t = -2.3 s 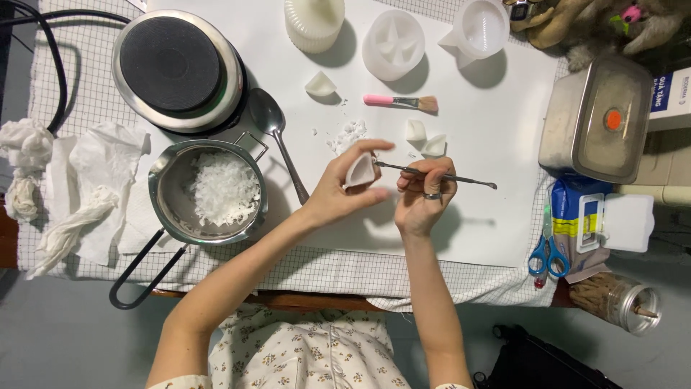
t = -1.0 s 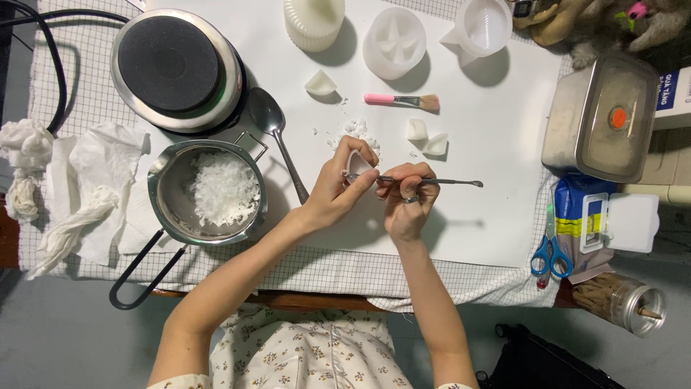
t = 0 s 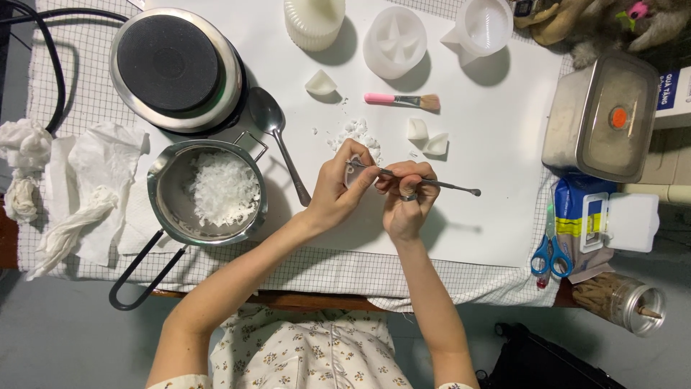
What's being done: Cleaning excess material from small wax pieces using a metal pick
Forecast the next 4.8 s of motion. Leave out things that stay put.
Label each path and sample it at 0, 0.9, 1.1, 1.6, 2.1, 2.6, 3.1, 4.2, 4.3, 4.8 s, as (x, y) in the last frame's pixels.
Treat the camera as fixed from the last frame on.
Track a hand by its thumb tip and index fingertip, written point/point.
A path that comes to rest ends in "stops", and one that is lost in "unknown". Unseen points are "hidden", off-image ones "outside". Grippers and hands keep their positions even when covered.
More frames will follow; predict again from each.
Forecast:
small white wax wedge: (354, 170) (357, 171) (355, 171) (351, 173) (350, 171) (347, 172) (346, 170) (357, 159) (355, 156) (363, 152)
double-ended metal pick: (413, 178) (413, 180) (412, 180) (410, 179) (407, 180) (405, 179) (405, 178) (428, 174) (434, 173) (436, 176)
left hand: (377, 168)/(370, 164) (377, 171)/(367, 161) (379, 172)/(367, 163) (378, 171)/(363, 169) (375, 166)/(361, 162) (373, 166)/(361, 166) (372, 161)/(361, 164) (364, 162)/(377, 141) (359, 157)/(377, 141) (371, 161)/(381, 127)
right hand: (418, 176)/(396, 176) (417, 176)/(394, 180) (416, 178)/(393, 179) (414, 178)/(392, 177) (412, 176)/(389, 177) (409, 176)/(387, 177) (407, 176)/(385, 174) (440, 165)/(412, 171) stops

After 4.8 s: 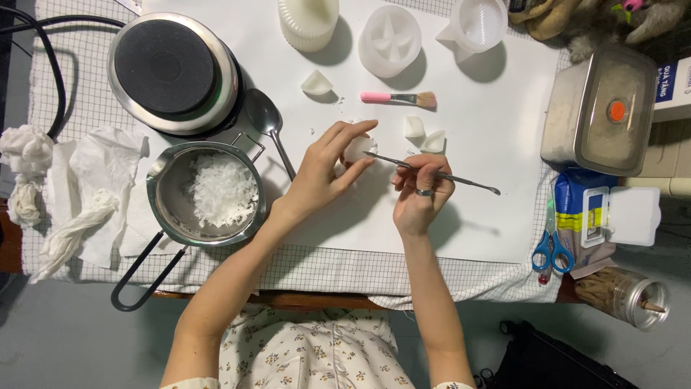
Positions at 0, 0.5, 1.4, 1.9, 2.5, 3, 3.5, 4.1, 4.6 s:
small white wax wedge: (358, 149) (364, 150) (354, 145) (351, 146) (352, 148) (351, 151) (349, 152) stops
double-ended metal pick: (432, 172) (437, 169) (434, 153) (391, 176) stops
left hand: (367, 158)/(375, 124) (373, 165)/(375, 120) (365, 161)/(369, 119) (367, 157)/(366, 123) (367, 154)/(369, 121) (367, 154)/(368, 129) (367, 153)/(362, 137) (368, 153)/(360, 145) (367, 152)/(358, 147)
right hand: (435, 160)/(412, 168) (446, 159)/(419, 164) (424, 166)/(426, 158) (374, 166)/(372, 167) (376, 163)/(374, 168) (375, 163)/(372, 171) stops

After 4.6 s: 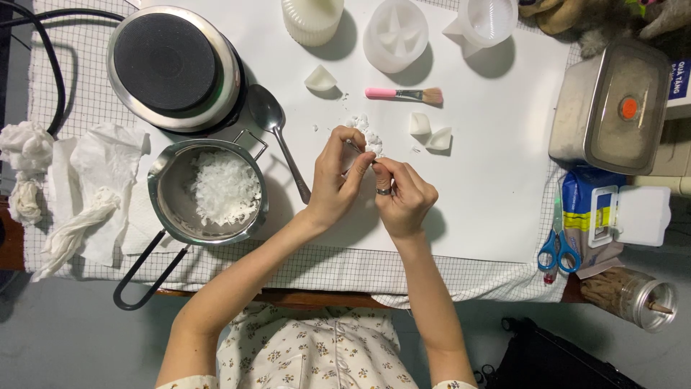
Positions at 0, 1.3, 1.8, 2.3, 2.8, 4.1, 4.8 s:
small white wax wedge: (350, 155) (351, 152) (347, 153) (349, 152) (350, 156) (350, 158) (365, 143)
double-ended metal pick: (393, 175) (395, 170) (402, 170) (409, 166) (403, 170) (414, 166) (410, 166)
left hand: (372, 151)/(363, 146) (372, 148)/(365, 136) (369, 145)/(363, 136) (373, 148)/(367, 131) (375, 150)/(371, 141) (379, 150)/(380, 137) (367, 150)/(377, 120)
right hand: (377, 160)/(374, 165) (381, 157)/(381, 160) (385, 158)/(384, 161) (397, 151)/(394, 158) (386, 157)/(385, 167) (398, 151)/(397, 160) (394, 154)/(393, 162)

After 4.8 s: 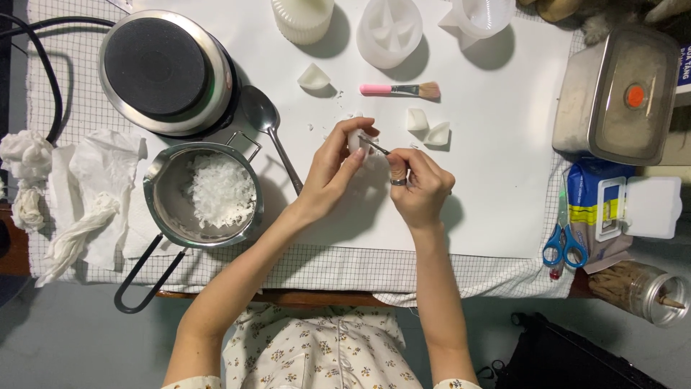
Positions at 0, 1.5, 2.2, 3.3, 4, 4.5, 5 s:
small white wax wedge: (357, 142) (359, 157) (362, 163) (329, 151) (354, 151) (358, 160) (357, 159)
double-ended metal pick: (405, 163) (409, 169) (409, 175) (418, 163) (423, 166) (389, 185) (393, 180)
left hand: (360, 148)/(369, 117) (375, 160)/(374, 143) (377, 172)/(379, 151) (356, 140)/(359, 134) (339, 141)/(355, 129) (357, 146)/(364, 144) (378, 164)/(371, 129)
right hand: (389, 151)/(388, 160) (393, 157)/(391, 169) (388, 167)/(388, 175) (402, 152)/(404, 160) (410, 153)/(407, 157) (354, 176)/(377, 158) (372, 162)/(380, 161)

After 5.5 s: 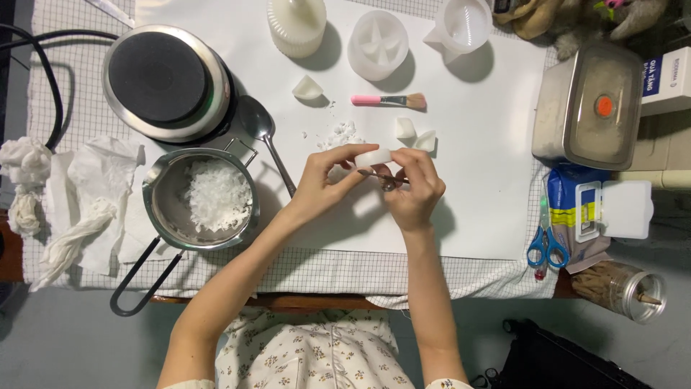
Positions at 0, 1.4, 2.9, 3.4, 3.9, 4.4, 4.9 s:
small white wax wedge: (373, 159) (353, 159) (358, 179) (350, 172) stops
double-ended metal pick: (394, 179) (394, 170) (453, 185) (436, 190) (431, 195) (423, 194) (417, 201)
left hand: (372, 172)/(377, 145) (351, 154)/(360, 142) (380, 194)/(366, 171) (376, 186)/(365, 161) (370, 181)/(361, 147) (376, 181)/(373, 154) (378, 175)/(372, 156)
right hand: (375, 160)/(387, 157) (377, 159)/(379, 153) (451, 174)/(429, 154) (404, 177)/(396, 180) (387, 177)/(386, 183) (374, 180)/(376, 180) (372, 182)/(375, 177)

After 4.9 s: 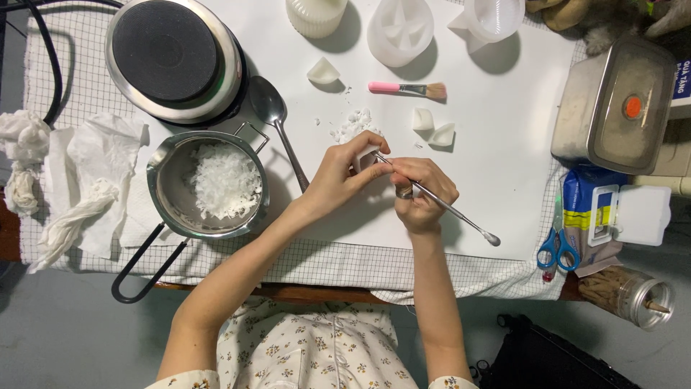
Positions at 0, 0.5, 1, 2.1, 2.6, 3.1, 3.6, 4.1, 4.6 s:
small white wax wedge: (366, 158) (370, 156) (366, 163) (365, 164) (361, 167) (355, 170) (362, 149) (356, 150) (367, 156)
double-ended metal pick: (436, 198) (440, 193) (441, 197) (443, 192) (438, 196) (428, 203) (469, 196) (458, 204) (466, 210)
left hand: (395, 167)/(389, 147) (394, 174)/(389, 142) (392, 174)/(388, 155) (392, 171)/(388, 160) (389, 181)/(380, 174) (384, 188)/(370, 183) (385, 168)/(383, 134) (390, 165)/(378, 138) (391, 171)/(382, 142)
right hand: (390, 175)/(393, 170) (396, 175)/(395, 174) (394, 179)/(392, 173) (397, 179)/(394, 173) (391, 183)/(390, 178) (380, 193)/(377, 185) (440, 186)/(426, 177) (420, 184)/(407, 184) (438, 192)/(423, 189)

